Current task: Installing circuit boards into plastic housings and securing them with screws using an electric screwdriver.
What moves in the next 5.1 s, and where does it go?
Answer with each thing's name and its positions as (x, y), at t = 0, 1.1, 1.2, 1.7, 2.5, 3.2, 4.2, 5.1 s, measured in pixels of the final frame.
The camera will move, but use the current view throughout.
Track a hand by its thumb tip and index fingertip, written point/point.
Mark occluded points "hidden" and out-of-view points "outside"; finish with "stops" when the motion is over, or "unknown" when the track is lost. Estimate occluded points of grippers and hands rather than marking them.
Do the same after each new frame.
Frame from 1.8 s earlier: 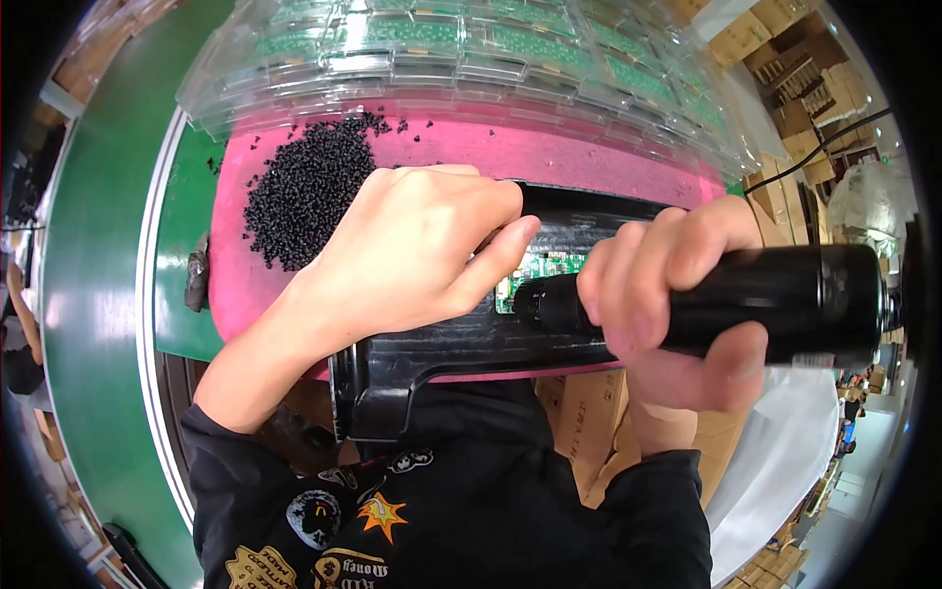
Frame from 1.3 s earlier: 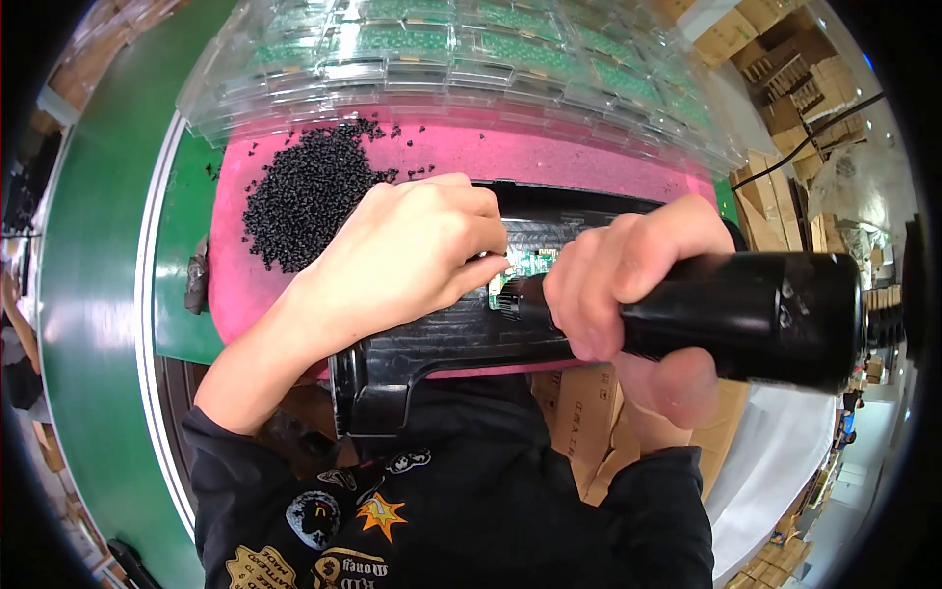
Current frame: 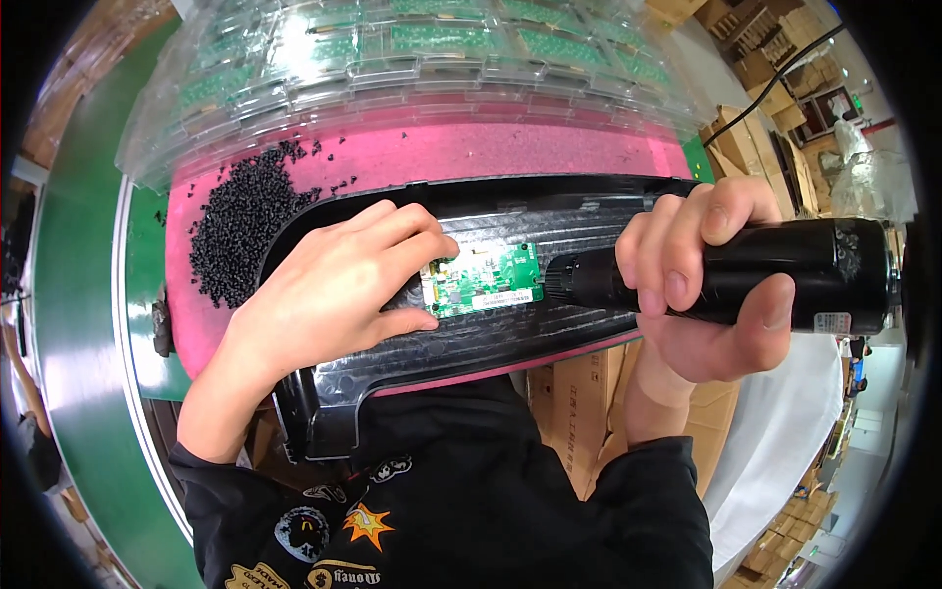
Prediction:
black electric screwdriver: (721, 275) (676, 344) (678, 345) (715, 284) (632, 130) (596, 146) stops
black plastic housing: (493, 280) (497, 263) (497, 263) (491, 276) (527, 304) hidden hidden (49, 376)
green circuit board: (483, 278) (497, 266) (497, 266) (484, 280) (491, 308) hidden hidden (50, 380)
black plastic housing: hidden hidden hidden hidden hidden hidden (744, 388) (538, 295)
left hand: (420, 327)/(444, 252) (441, 318)/(436, 286) (441, 324)/(439, 284) (420, 323)/(440, 256) (371, 255)/(376, 223) unknown
right hand: (806, 297)/(709, 206) (840, 436)/(782, 272) (834, 431)/(765, 258) (775, 283)/(691, 203) (716, 109)/(686, 100) (722, 349)/(734, 341) (773, 414)/(791, 394) (644, 348)/(631, 352)

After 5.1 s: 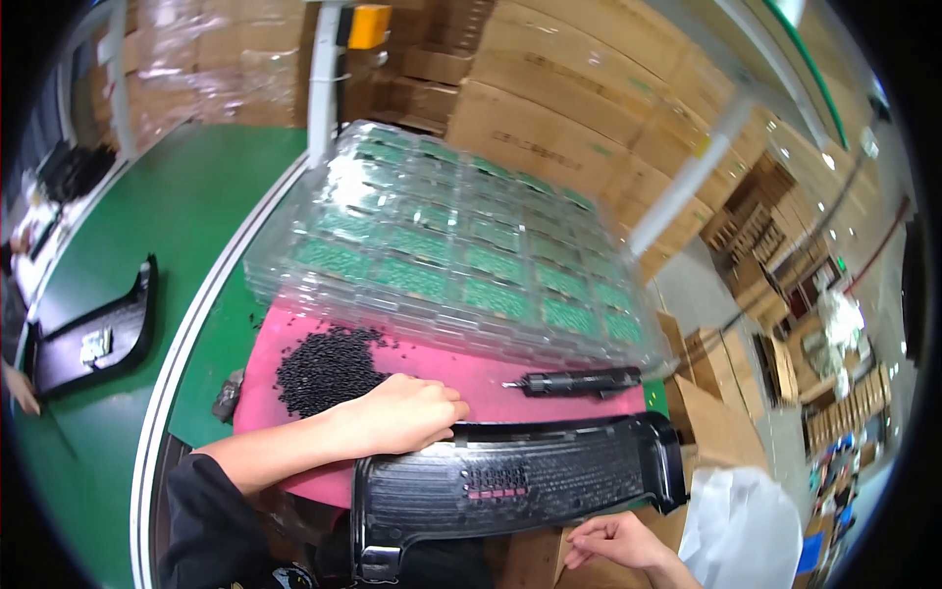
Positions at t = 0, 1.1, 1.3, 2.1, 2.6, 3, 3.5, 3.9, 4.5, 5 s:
black plastic housing: (515, 479) (497, 463) (501, 455) stops
green circuit board: hidden (452, 153) (482, 265) (505, 418) (495, 473) (493, 474) (492, 459) (492, 456) (498, 448) (498, 448)
left hand: (447, 437)/(450, 414) (448, 405)/(440, 397) (444, 368)/(440, 359) (465, 437)/(482, 381) (449, 488)/(476, 445) (446, 485)/(473, 448) (446, 472)/(472, 434) (445, 470)/(473, 432) (468, 453)/(487, 393) (333, 516)/(338, 484)
right hand: (589, 520)/(579, 524) (466, 156)/(465, 144) (492, 241)/(488, 243) (544, 449)/(558, 399) (533, 496)/(538, 456) (532, 500)/(536, 459) (530, 484)/(533, 441) (530, 481)/(533, 438) (537, 481)/(545, 428) (617, 416)/(625, 392)

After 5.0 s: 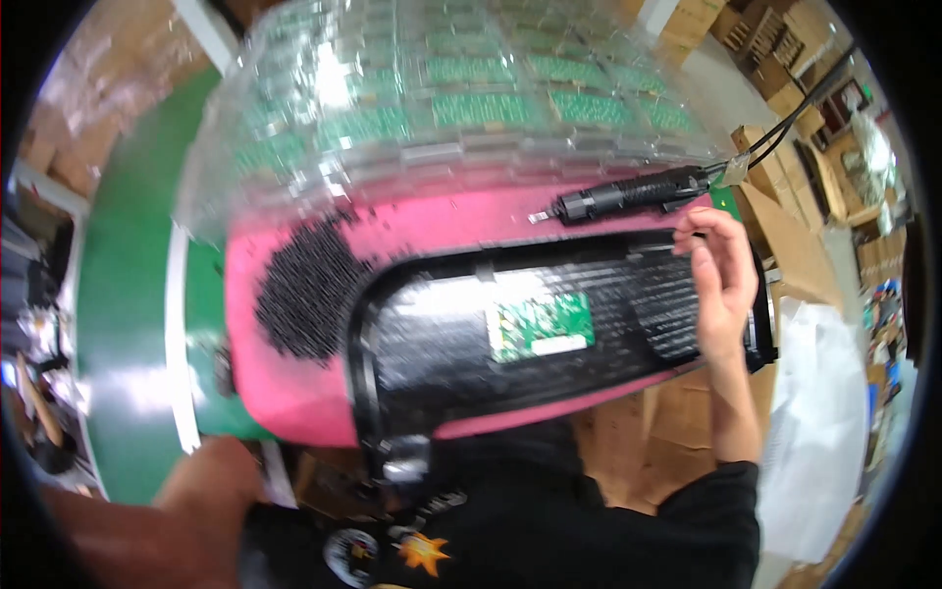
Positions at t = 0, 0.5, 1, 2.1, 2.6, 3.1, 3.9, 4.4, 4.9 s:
black electric screwdriver: (630, 194) (631, 202) (628, 175) (673, 368) (724, 372) (695, 379) (708, 282) (708, 281) (694, 258)
left hand: (312, 510)/(264, 500) (367, 471)/(327, 491) (453, 466)/(454, 507) (510, 403)/(522, 409) (511, 336)/(509, 322) (531, 357)/(532, 339) unknown
right hand: (692, 253)/(695, 215) (697, 201)/(701, 164) (702, 151)/(742, 115) (845, 387)/(784, 258) (815, 488)/(802, 347) (799, 495)/(803, 369) (789, 317)/(719, 226) (771, 293)/(690, 215) (746, 259)/(675, 201)

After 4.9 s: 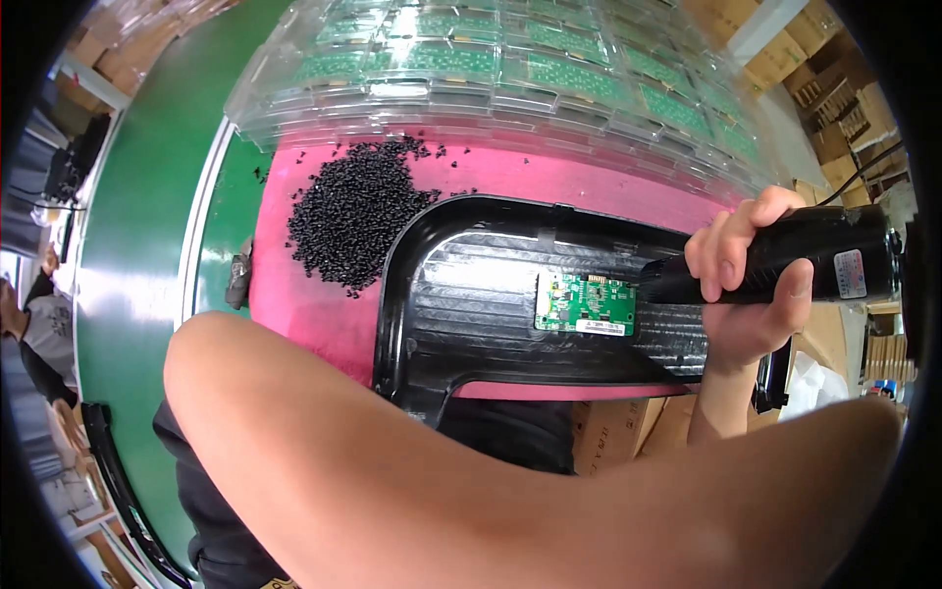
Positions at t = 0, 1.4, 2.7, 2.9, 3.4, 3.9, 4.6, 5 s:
black electric screwdriver: (765, 262) (780, 256) (762, 327) (753, 330) (732, 298) (723, 285) (704, 291) (737, 318)
left hand: (613, 538)/(638, 523) (538, 330)/(553, 275) (562, 294)/(563, 279) (559, 299)/(566, 276) (559, 288)/(568, 268) (558, 288)/(551, 266) (543, 266)/(542, 253) (564, 298)/(564, 280)
right hand: (809, 274)/(755, 210) (762, 274)/(738, 210) (870, 415)/(839, 302) (858, 439)/(836, 309) (868, 392)/(819, 252) (846, 355)/(781, 233) (784, 377)/(719, 249) (850, 419)/(838, 297)

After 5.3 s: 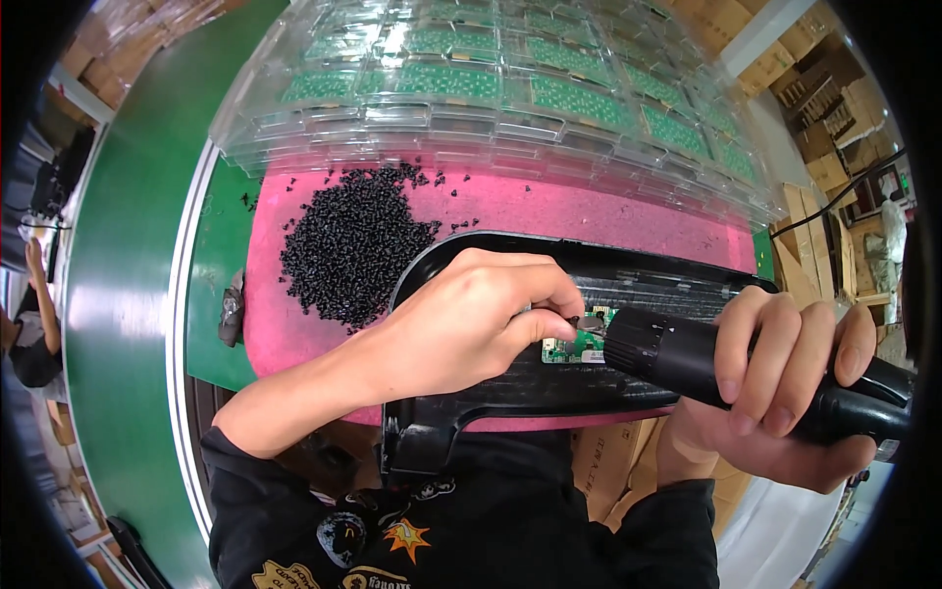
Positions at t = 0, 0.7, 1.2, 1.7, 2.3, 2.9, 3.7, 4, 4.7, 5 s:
black electric screwdriver: (751, 375) (730, 306) (719, 267) (739, 345) (730, 381) (727, 379) (709, 382) (745, 395) (775, 372) (774, 357)
left hand: (566, 332)/(567, 311) (538, 289)/(547, 276) (544, 300)/(539, 284) (561, 339)/(560, 321) (561, 350)/(581, 323) (554, 288)/(553, 279) (543, 323)/(545, 305) (558, 351)/(567, 337) (553, 304)/(564, 285) (542, 299)/(562, 282)
right hand: (843, 483)/(849, 361) (779, 328)/(704, 233) (723, 290)/(661, 212) (868, 391)/(826, 295) (830, 484)/(818, 355) (786, 477)/(746, 325) (746, 478)/(700, 337) (837, 494)/(836, 367) (826, 398)/(794, 320) (803, 374)/(766, 308)

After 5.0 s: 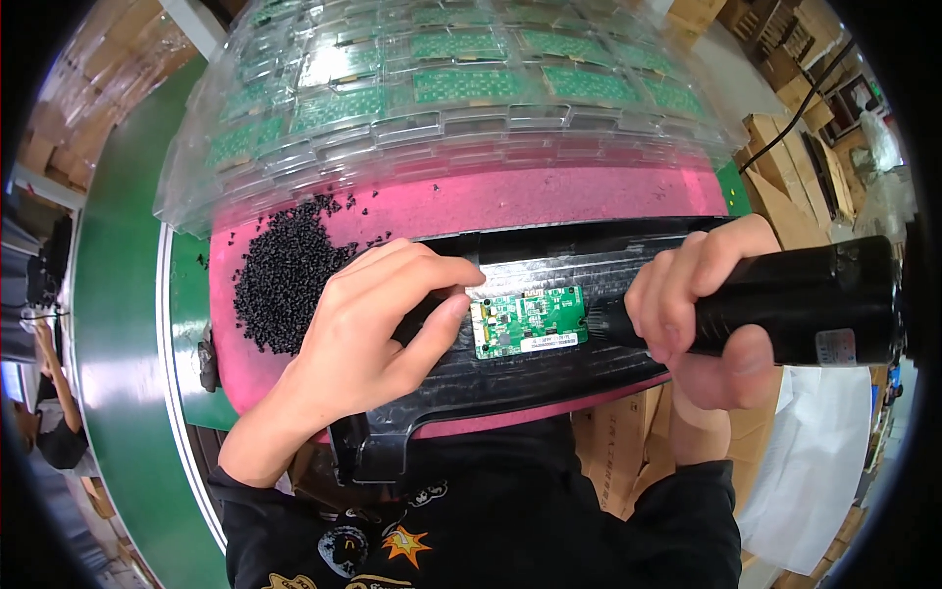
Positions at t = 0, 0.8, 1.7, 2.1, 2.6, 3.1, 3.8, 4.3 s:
black electric screwdriver: (743, 309) (742, 302) (657, 161) (648, 169) (638, 179) stops
black plastic housing: (536, 318) (536, 316) (573, 345) (598, 248) (90, 238) (93, 355) (63, 426) hidden
green circuit board: (528, 322) (528, 322) (528, 347) (415, 327) hidden hidden (68, 424) hidden
white foam sheet: (802, 464) (802, 464) (802, 464) (802, 464) (819, 461) (826, 468) (824, 469) (888, 402)
left hand: (456, 298)/(468, 277) (400, 266)/(402, 230) (407, 294)/(401, 282) (197, 323)/(196, 299) (104, 330)/(105, 318) (146, 355)/(120, 341) (347, 363)/(352, 354) (345, 366)/(356, 355)
right hand: (759, 339)/(705, 257) (751, 343)/(687, 264) (709, 157)/(694, 149) (812, 332)/(834, 308) (771, 385)/(782, 377) (776, 363)/(772, 366) (759, 398)/(757, 418) (888, 414)/(880, 428)

